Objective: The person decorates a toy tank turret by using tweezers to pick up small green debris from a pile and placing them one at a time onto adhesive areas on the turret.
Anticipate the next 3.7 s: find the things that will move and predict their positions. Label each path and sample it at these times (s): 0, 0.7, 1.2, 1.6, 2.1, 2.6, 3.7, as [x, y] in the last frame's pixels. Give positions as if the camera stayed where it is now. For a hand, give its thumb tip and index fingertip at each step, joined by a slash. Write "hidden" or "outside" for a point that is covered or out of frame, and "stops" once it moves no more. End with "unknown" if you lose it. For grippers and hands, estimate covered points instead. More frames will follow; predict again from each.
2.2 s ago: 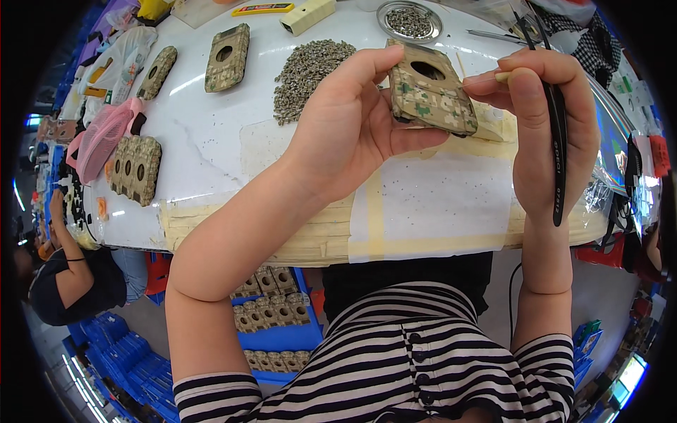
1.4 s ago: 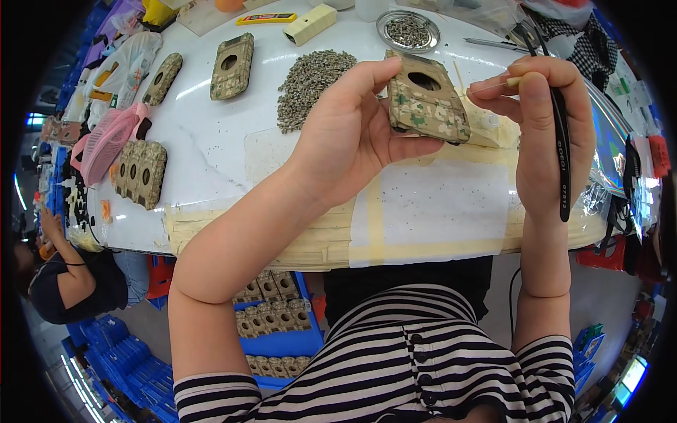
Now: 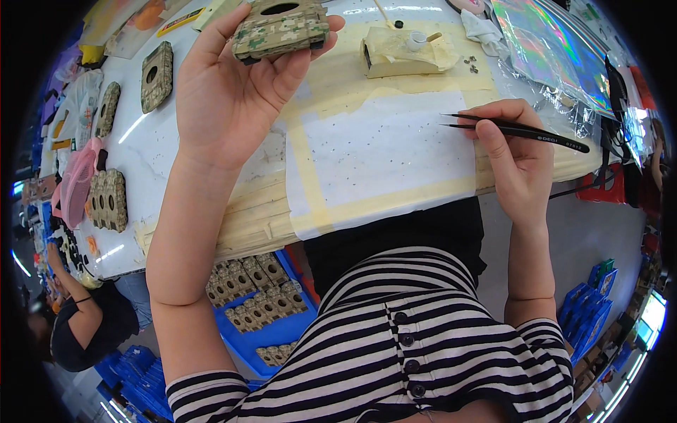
camouflage toy tank body: [280, 25] [284, 30] [287, 29] [291, 26] [294, 28] hidden [294, 30]
black tweezers: [518, 130] [516, 124] [524, 124] [532, 116] [517, 123] [516, 123] [529, 120]
right hand: [482, 121]/[478, 113] [476, 112]/[476, 114] [489, 111]/[486, 111] [496, 106]/[491, 106] [481, 113]/[480, 116] [479, 112]/[478, 116] [492, 110]/[487, 112]

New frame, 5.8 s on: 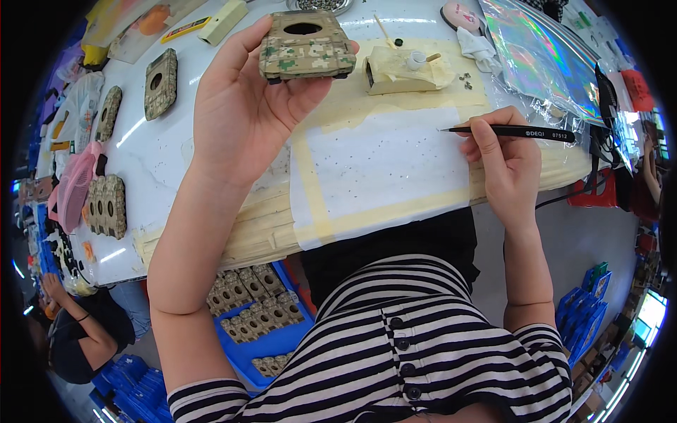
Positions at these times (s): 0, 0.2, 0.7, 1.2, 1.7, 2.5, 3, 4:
camouflage toy tank body: hidden hidden [306, 47] [304, 47] [304, 46] [304, 46] [311, 49] [321, 54]
black tweezers: [509, 130] [508, 131] [507, 133] [511, 137] [510, 136] [513, 136] [551, 80] outside
right hand: [477, 124]/[472, 128] [474, 125]/[471, 128] [474, 126]/[470, 130] [474, 127]/[472, 129] [475, 127]/[472, 130] [476, 127]/[474, 128] [517, 68]/[502, 65] [372, 19]/[366, 10]

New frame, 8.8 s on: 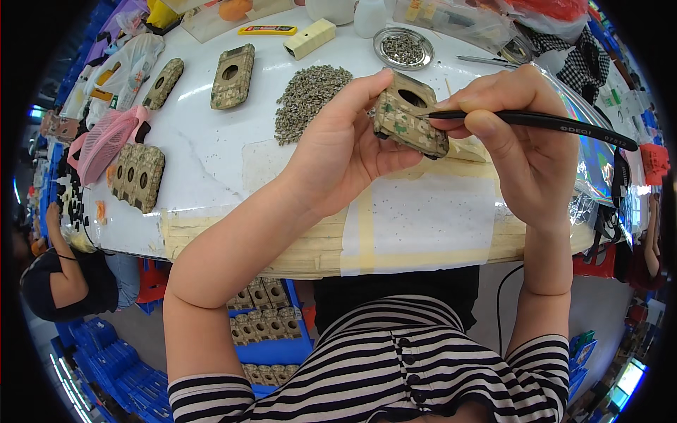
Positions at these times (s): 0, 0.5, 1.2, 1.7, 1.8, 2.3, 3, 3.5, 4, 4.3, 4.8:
camouflage toy tank body: [409, 115] [409, 114] [409, 113] [404, 112] [403, 112] [407, 116] [410, 119] [407, 113] [399, 102] stops
black tweezers: [530, 118] [532, 118] [574, 134] [528, 180] [523, 173] [549, 172] [530, 162] [549, 173] [547, 200] [497, 252] [479, 258]
wooden-handled glue applicator needle: hidden hidden hidden [491, 138] [487, 137] [505, 133] [487, 124] [520, 132] [489, 129] stops
left hand: [373, 72]/[422, 98] [373, 70]/[422, 97] [371, 71]/[421, 93] [371, 77]/[416, 94] [370, 75]/[417, 95] [375, 78]/[425, 99] [380, 77]/[426, 100] [373, 74]/[421, 93] [365, 67]/[410, 88] stops
right hand: [478, 117]/[468, 103] [481, 114]/[471, 101] [567, 131]/[541, 103] [499, 147]/[506, 131] [495, 146]/[501, 136] [511, 131]/[513, 122] [505, 125]/[490, 117] [528, 128]/[531, 132] [531, 174]/[541, 137] [472, 232]/[489, 211] [459, 231]/[469, 225]

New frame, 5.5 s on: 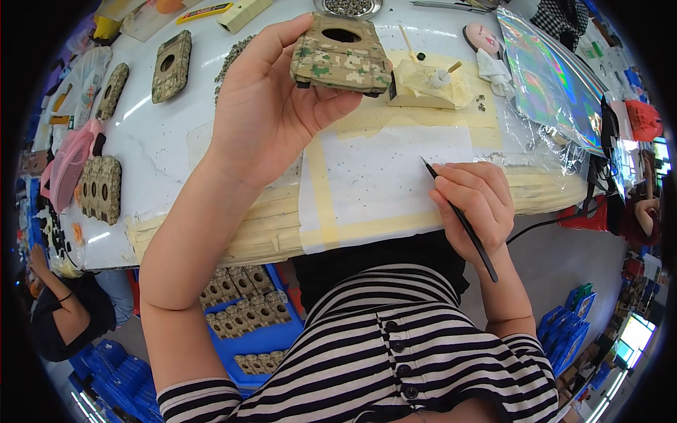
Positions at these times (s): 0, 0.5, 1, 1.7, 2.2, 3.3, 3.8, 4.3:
black tweezers: [461, 217] [461, 217] [463, 216] [463, 217] [462, 218] [474, 213] [473, 215] [501, 164]

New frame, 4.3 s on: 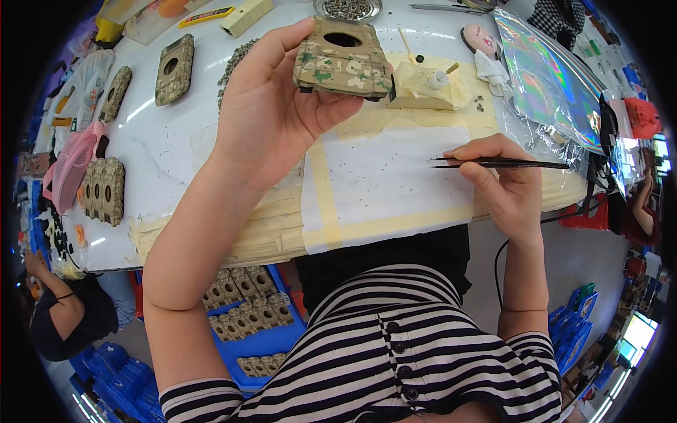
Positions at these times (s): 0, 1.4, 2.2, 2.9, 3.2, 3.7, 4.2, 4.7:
camouflage toy tank body: [343, 58] [324, 56] [325, 55] [326, 55] [325, 55] [325, 54] [326, 54] [337, 63]
black tweezers: [499, 163] [515, 182] [509, 166] [509, 166] [510, 167] [509, 166] [510, 166] [564, 124]
right hand: [461, 166]/[462, 159] [483, 181]/[484, 176] [482, 167]/[481, 169] [480, 167]/[479, 171] [482, 168]/[481, 170] [481, 170]/[480, 171] [483, 168]/[481, 170] [547, 111]/[533, 110]

